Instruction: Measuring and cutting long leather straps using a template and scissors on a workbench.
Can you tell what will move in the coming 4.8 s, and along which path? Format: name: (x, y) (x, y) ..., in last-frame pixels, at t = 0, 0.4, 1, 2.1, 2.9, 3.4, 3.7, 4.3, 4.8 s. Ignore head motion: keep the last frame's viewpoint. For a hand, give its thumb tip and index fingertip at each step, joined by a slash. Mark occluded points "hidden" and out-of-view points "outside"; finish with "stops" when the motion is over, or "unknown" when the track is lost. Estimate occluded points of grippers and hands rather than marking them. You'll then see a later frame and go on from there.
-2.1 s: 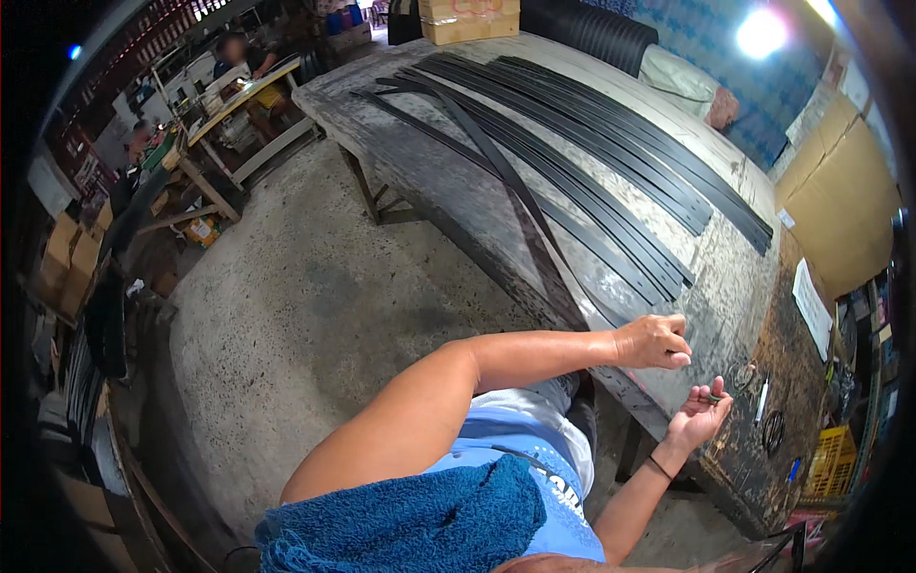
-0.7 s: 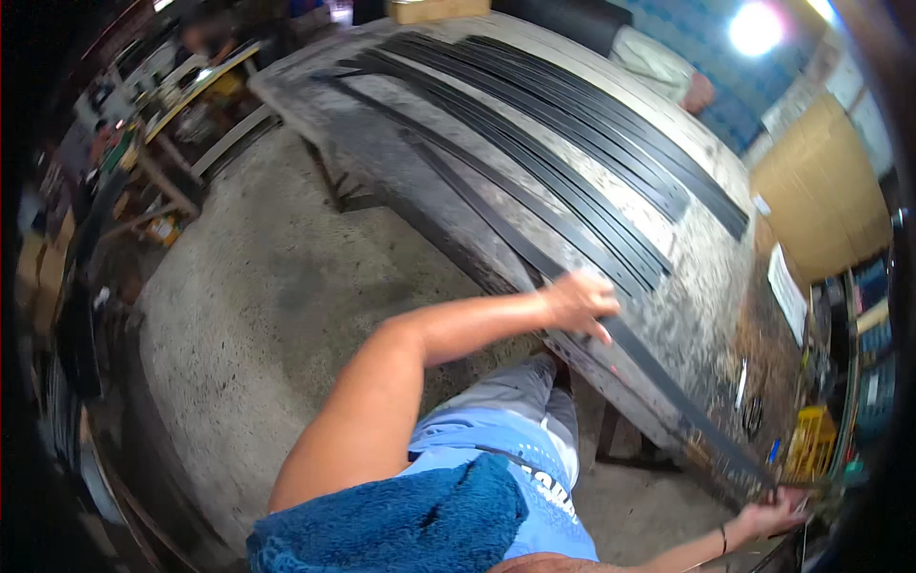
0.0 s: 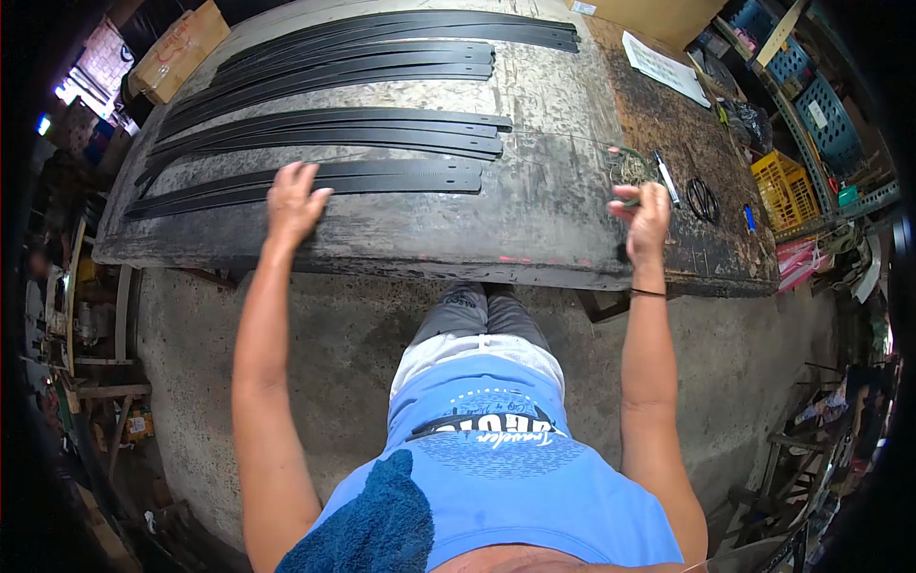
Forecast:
long black leather strap: hidden hidden (285, 140) (225, 159) (295, 211) (349, 208) stops
curved green mosquito coil piece: (630, 165) (716, 240) (731, 333) hidden hidden (617, 420) (648, 412) (736, 280) (566, 195)
left hand: (326, 192)/(313, 164) (524, 291)/(528, 229) (438, 156)/(433, 140) (381, 99)/(394, 76) (489, 245)/(490, 215) (461, 225)/(464, 200) (464, 225)/(484, 207) (529, 215)/(532, 210) (521, 210)/(520, 211)
right hand: (650, 181)/(639, 183) (714, 259)/(704, 256) (717, 346)/(712, 344) (696, 361)/(695, 357) (640, 397)/(638, 396) (635, 417)/(630, 416) (659, 416)/(652, 418) (722, 307)/(727, 301) (584, 211)/(586, 217)

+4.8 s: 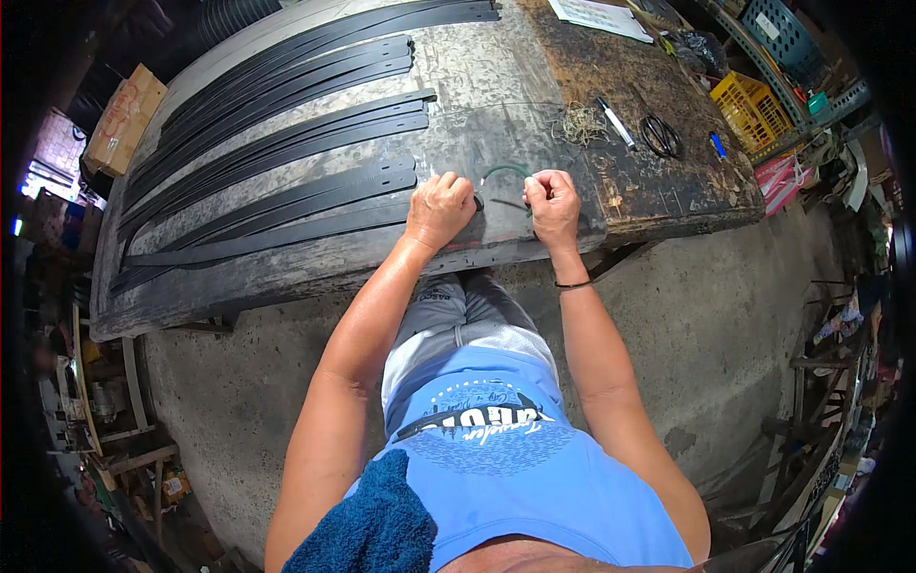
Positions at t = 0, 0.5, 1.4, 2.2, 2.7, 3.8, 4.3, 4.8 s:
long black leather strap: (296, 231) (297, 232) (301, 231) (302, 232) (303, 230) (339, 228) (331, 221) (298, 232)
curved green mosquito coil piece: (507, 166) (499, 174) (508, 183) (505, 186) (504, 186) (681, 286) (663, 255) (636, 183)
left hand: (464, 193)/(463, 194) (468, 193)/(464, 194) (457, 239)/(446, 238) (457, 236)/(449, 233) (458, 236)/(451, 233) (482, 240)/(481, 199) (442, 205)/(453, 190) (456, 204)/(461, 196)
right hand: (529, 178)/(533, 184) (520, 185)/(526, 189) (528, 193)/(532, 195) (526, 196)/(530, 198) (526, 195)/(529, 198) (676, 285)/(674, 292) (657, 247)/(654, 252) (654, 209)/(652, 207)

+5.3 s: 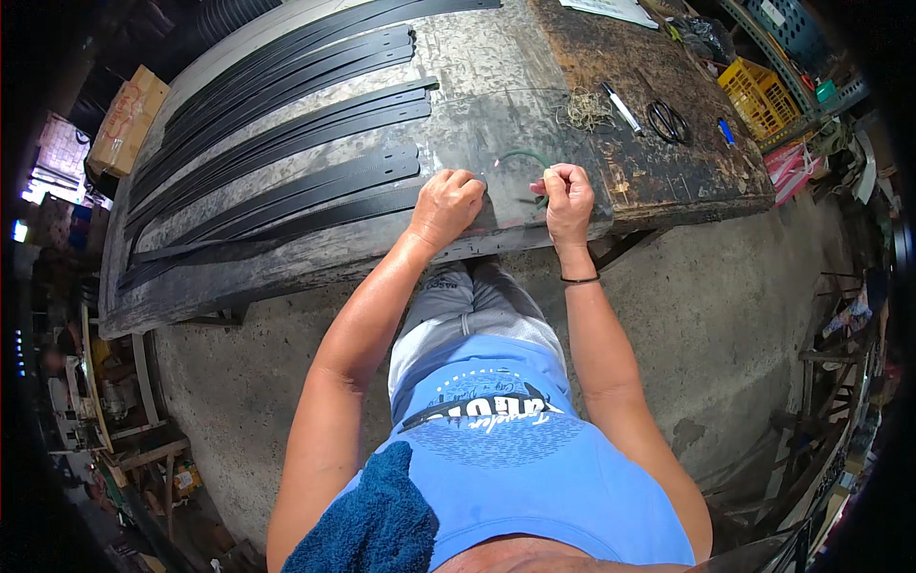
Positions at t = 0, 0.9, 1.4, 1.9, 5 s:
curved green mosquito coil piece: (527, 153) (508, 173) (507, 173) (507, 172) hidden
left hand: (478, 196)/(478, 192) (476, 192)/(475, 189) (474, 190)/(474, 189) (468, 211)/(454, 216) (473, 196)/(465, 192)
right hand: (549, 170)/(548, 175) (529, 186)/(534, 187) stops

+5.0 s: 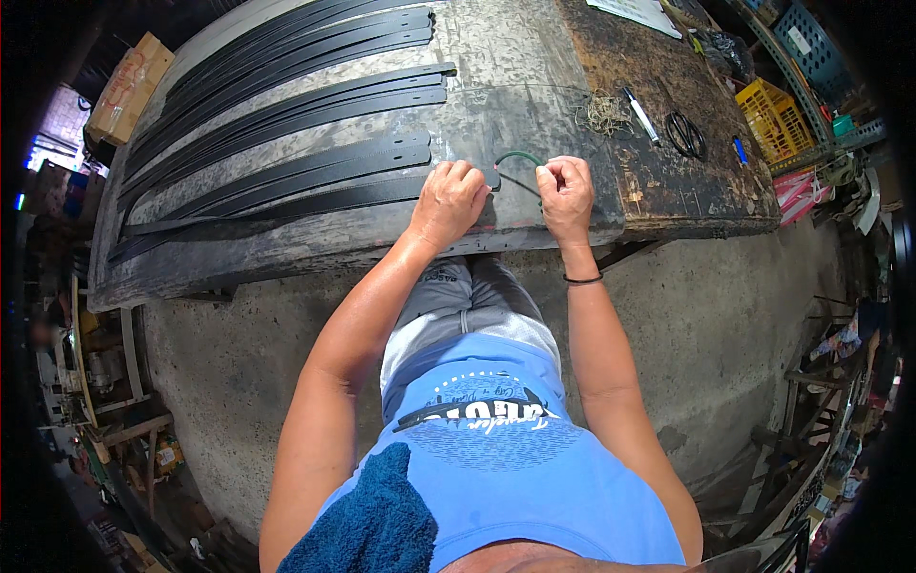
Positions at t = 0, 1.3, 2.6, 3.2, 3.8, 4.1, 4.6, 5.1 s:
curved green mosquito coil piece: hidden (519, 153) (562, 133) (526, 163) (520, 165) (546, 150) (561, 141) (561, 144)

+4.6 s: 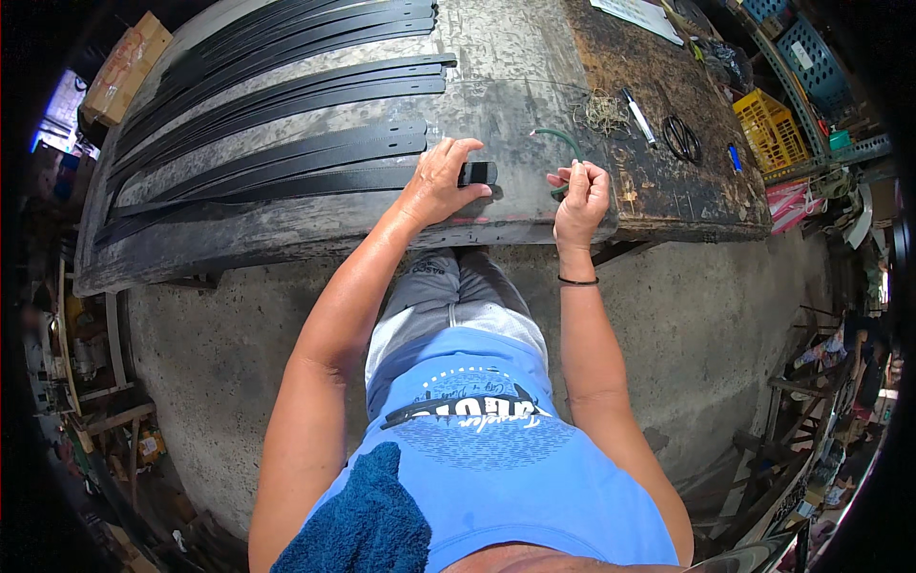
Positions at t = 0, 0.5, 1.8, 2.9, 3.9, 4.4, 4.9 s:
long black leather strap: (301, 186) (294, 188) (314, 192) (328, 182) (247, 198) (240, 202) (240, 206)
curved green mosquito coil piece: (561, 136) (564, 139) (709, 195) hidden (700, 197) stops
black-handled scissors: (678, 136) (678, 136) (678, 136) (675, 129) (521, 260) (453, 287) (455, 292)
left hand: (483, 191)/(481, 143) (496, 196)/(491, 167) (490, 235)/(503, 194) (487, 218)/(493, 182) (385, 222)/(380, 214) (383, 234)/(375, 225) (387, 241)/(378, 235)
right hand: (580, 165)/(575, 166) (585, 163)/(582, 161) (714, 224)/(706, 222) (679, 142)/(678, 136) (521, 285)/(536, 225) (461, 327)/(481, 260) (466, 329)/(486, 270)

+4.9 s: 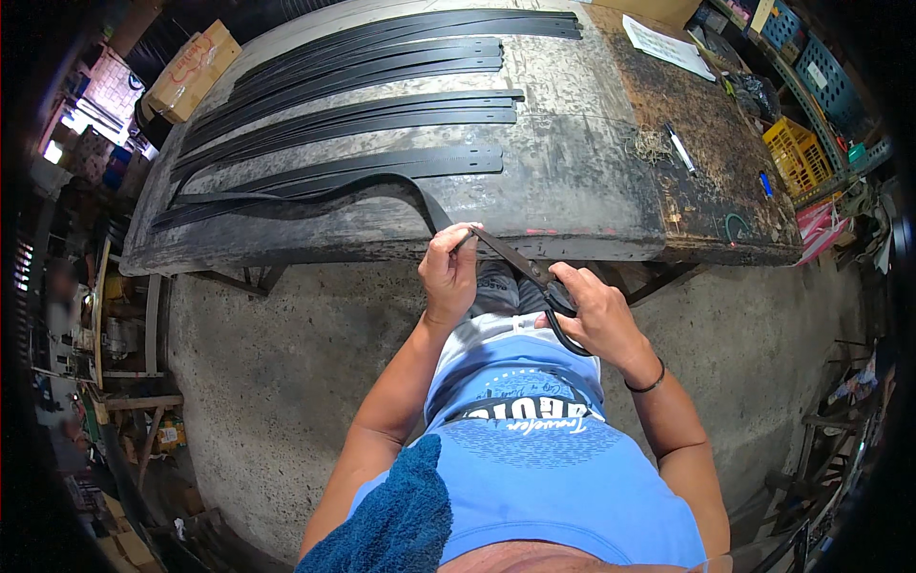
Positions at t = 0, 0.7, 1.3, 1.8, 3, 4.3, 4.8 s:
long black leather strap: (341, 192) (343, 184) (344, 180) (349, 175) (402, 152) (391, 180) (386, 182)
black-handled scissors: (538, 276) (576, 259) (538, 270) (567, 256) (603, 266) hidden (711, 153)
left hand: (472, 240)/(465, 233) (465, 232)/(456, 225) (474, 231)/(465, 223) (471, 233)/(462, 225) (401, 207)/(390, 204) (543, 198)/(529, 171) (542, 207)/(534, 173)
right hand: (538, 322)/(557, 270) (558, 303)/(581, 257) (527, 316)/(548, 267) (553, 295)/(577, 251) (604, 297)/(596, 259) (688, 136)/(688, 129) (582, 171)/(572, 179)

